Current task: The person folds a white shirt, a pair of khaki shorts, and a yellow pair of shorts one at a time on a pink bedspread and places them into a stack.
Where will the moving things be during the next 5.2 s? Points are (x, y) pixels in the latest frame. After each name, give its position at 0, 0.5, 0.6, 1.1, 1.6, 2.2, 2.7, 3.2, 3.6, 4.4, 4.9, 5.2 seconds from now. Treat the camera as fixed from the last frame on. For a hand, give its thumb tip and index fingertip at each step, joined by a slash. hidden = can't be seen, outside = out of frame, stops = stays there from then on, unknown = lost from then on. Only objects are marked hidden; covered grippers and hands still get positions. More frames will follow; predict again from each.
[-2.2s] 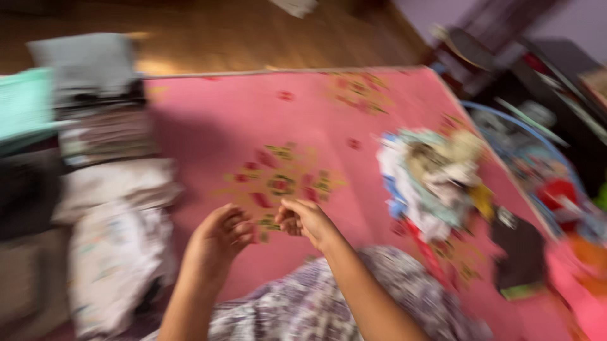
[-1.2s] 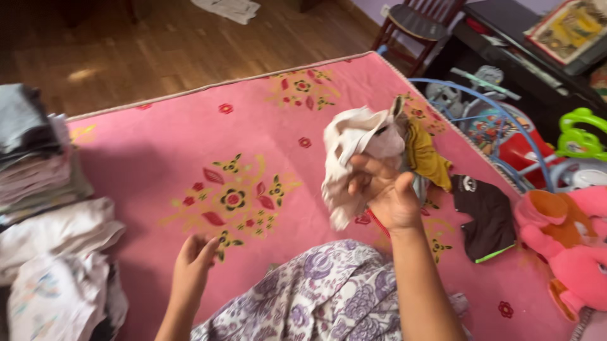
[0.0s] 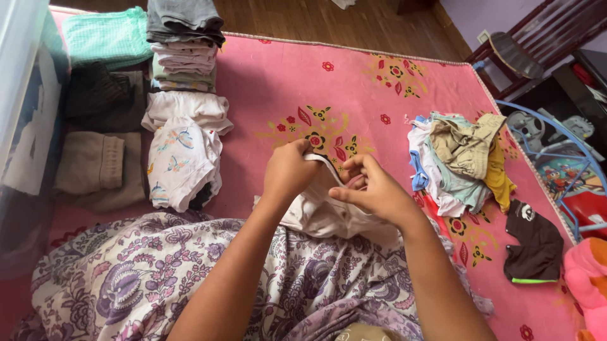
white T-shirt with truck print: (324, 204) (333, 173) (332, 164) (347, 166) (333, 159) (335, 181) (343, 168) (357, 176) (338, 153) (325, 154) (360, 177) (354, 188)
left hand: (315, 158)/(313, 152) (281, 146)/(279, 142) (294, 146)/(301, 140) (310, 143)/(330, 150) (284, 127)/(307, 121) (301, 152)/(291, 151) (310, 151)/(328, 153) (328, 187)/(352, 175) (318, 145)/(324, 130) (294, 144)/(319, 141) (300, 147)/(336, 156) (297, 145)/(332, 162)
right hand: (333, 194)/(342, 169) (380, 161)/(372, 150) (375, 159)/(363, 149) (389, 145)/(367, 141) (360, 163)/(344, 164) (346, 168)/(321, 176) (366, 157)/(350, 154) (384, 143)/(356, 150) (354, 177)/(342, 153) (340, 173)/(337, 179) (393, 164)/(361, 118) (334, 190)/(316, 172)

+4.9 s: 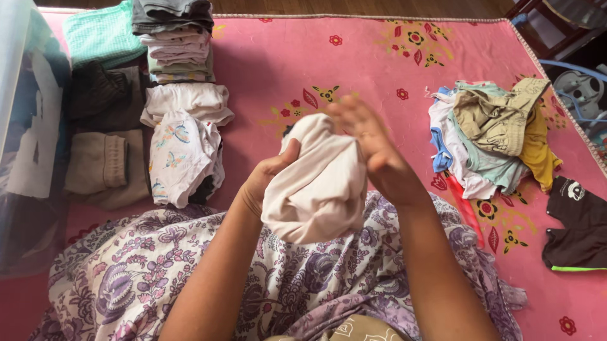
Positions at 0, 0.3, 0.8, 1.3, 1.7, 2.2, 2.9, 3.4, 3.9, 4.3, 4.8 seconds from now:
white T-shirt with truck print: (316, 182) (319, 193) (344, 228) (325, 184) (324, 167) (351, 143) (336, 155) (328, 151) (365, 183) (310, 158) (307, 172)
left hand: (291, 140)/(333, 147) (288, 138)/(329, 153) (337, 162)/(351, 173) (274, 111)/(302, 129) (265, 117)/(280, 118) (229, 97)/(229, 105) (276, 134)/(273, 122) (368, 192)/(372, 167) (342, 161)/(330, 159) (265, 111)/(268, 110) (246, 99)/(248, 109)
right hand: (383, 156)/(351, 104) (332, 183)/(316, 164) (335, 190)/(293, 187) (392, 124)/(313, 135) (405, 139)/(367, 147) (476, 141)/(454, 127) (332, 155)/(354, 132) (367, 162)/(348, 141) (399, 141)/(367, 132) (345, 174)/(338, 172) (350, 263)/(351, 243)

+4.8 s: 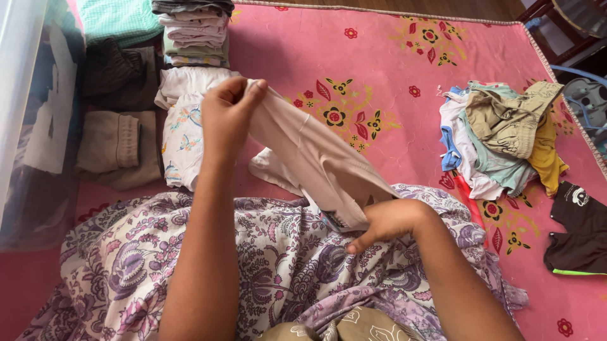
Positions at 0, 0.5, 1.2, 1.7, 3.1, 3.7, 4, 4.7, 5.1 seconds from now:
white T-shirt with truck print: (318, 161) (388, 143) (366, 169) (385, 161) (354, 169) (331, 161) (325, 162) (313, 160) (309, 154)
left hand: (261, 83)/(261, 95) (280, 93)/(275, 91) (341, 159)/(339, 144) (357, 192)/(348, 193) (342, 135)/(342, 147) (315, 99)/(303, 111) (302, 89)/(293, 100) (277, 115)/(264, 108) (242, 97)/(218, 80)
right hand: (355, 253)/(356, 235) (475, 134)/(421, 112) (444, 152)/(367, 131) (469, 147)/(397, 125) (406, 141)/(357, 138) (347, 153)/(364, 138) (370, 150)/(370, 139) (367, 158)/(374, 130) (362, 152)/(378, 128)

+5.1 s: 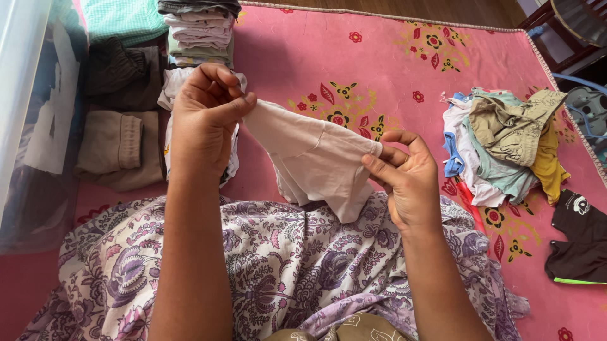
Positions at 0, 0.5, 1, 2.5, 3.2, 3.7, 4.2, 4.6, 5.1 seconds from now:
white T-shirt with truck print: (316, 159) (303, 166) (308, 172) (303, 187) (299, 163) (318, 165) (321, 167) (366, 157) (477, 123)
left hand: (251, 100)/(227, 82) (283, 121)/(276, 85) (298, 142)/(293, 132) (325, 158)/(310, 160) (287, 121)/(289, 127) (306, 131)/(313, 110) (293, 135)/(282, 102) (287, 115)/(280, 104) (397, 43)/(382, 22)
right hand: (369, 159)/(386, 135) (350, 158)/(368, 140) (374, 134)/(384, 119) (329, 128)/(312, 132) (372, 143)/(369, 140) (421, 130)/(437, 123) (379, 134)/(383, 128) (446, 94)/(453, 84) outside

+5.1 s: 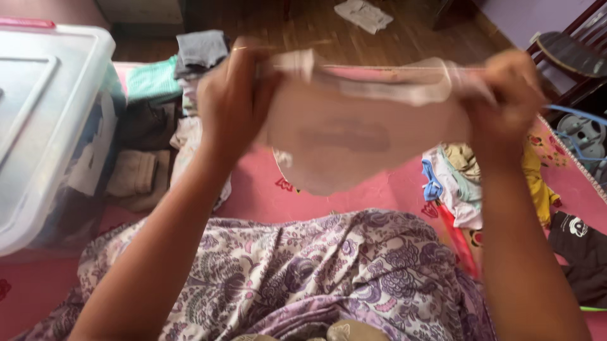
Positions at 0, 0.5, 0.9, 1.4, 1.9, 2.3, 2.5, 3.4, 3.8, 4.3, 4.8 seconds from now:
white T-shirt with truck print: (356, 123) (377, 286) (394, 283) (432, 248) (444, 208) (361, 232) (359, 244) (366, 235) (374, 241) (359, 272) (359, 241)
left hand: (272, 76)/(260, 65) outside (373, 198)/(354, 205) (364, 154)/(358, 147) (301, 121)/(269, 128) (302, 171)/(295, 168) (295, 183)/(281, 177) (281, 284)/(298, 266) (278, 270)/(295, 259) (262, 328)/(279, 326) (280, 216)/(286, 218)
right hand: (462, 90)/(471, 97) (502, 272)/(481, 250) (545, 270)/(528, 254) (561, 252)/(573, 243) unknown

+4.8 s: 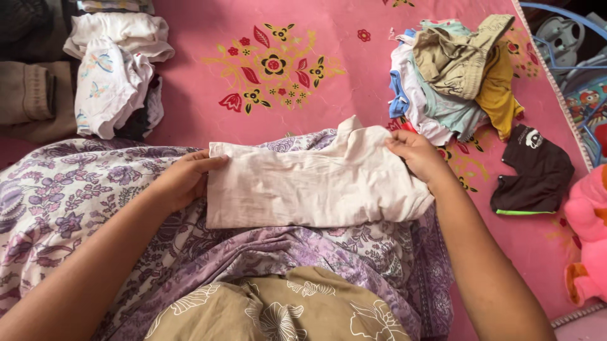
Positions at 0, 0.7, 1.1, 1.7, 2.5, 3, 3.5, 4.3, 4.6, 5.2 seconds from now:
white T-shirt with truck print: (318, 182) (309, 176) (311, 175) (320, 178) (319, 170) (333, 153) (316, 175) (319, 178) (316, 174) (308, 182)
left hand: (226, 156)/(235, 159) (216, 158)/(220, 160) (245, 180)/(237, 151) (283, 242)/(270, 185) (250, 213)/(261, 184) (186, 141)/(194, 127) (231, 162)/(232, 161) (243, 192)/(234, 188) (231, 197)/(209, 186) (353, 226)/(364, 196)
right hand: (386, 142)/(381, 142) (397, 160)/(406, 145) (357, 179)/(380, 141) (407, 198)/(410, 196) (416, 179)/(403, 169) (493, 110)/(516, 88) (401, 154)/(422, 144) (390, 209)/(408, 200) (386, 218)/(394, 216) (393, 211)/(372, 197)

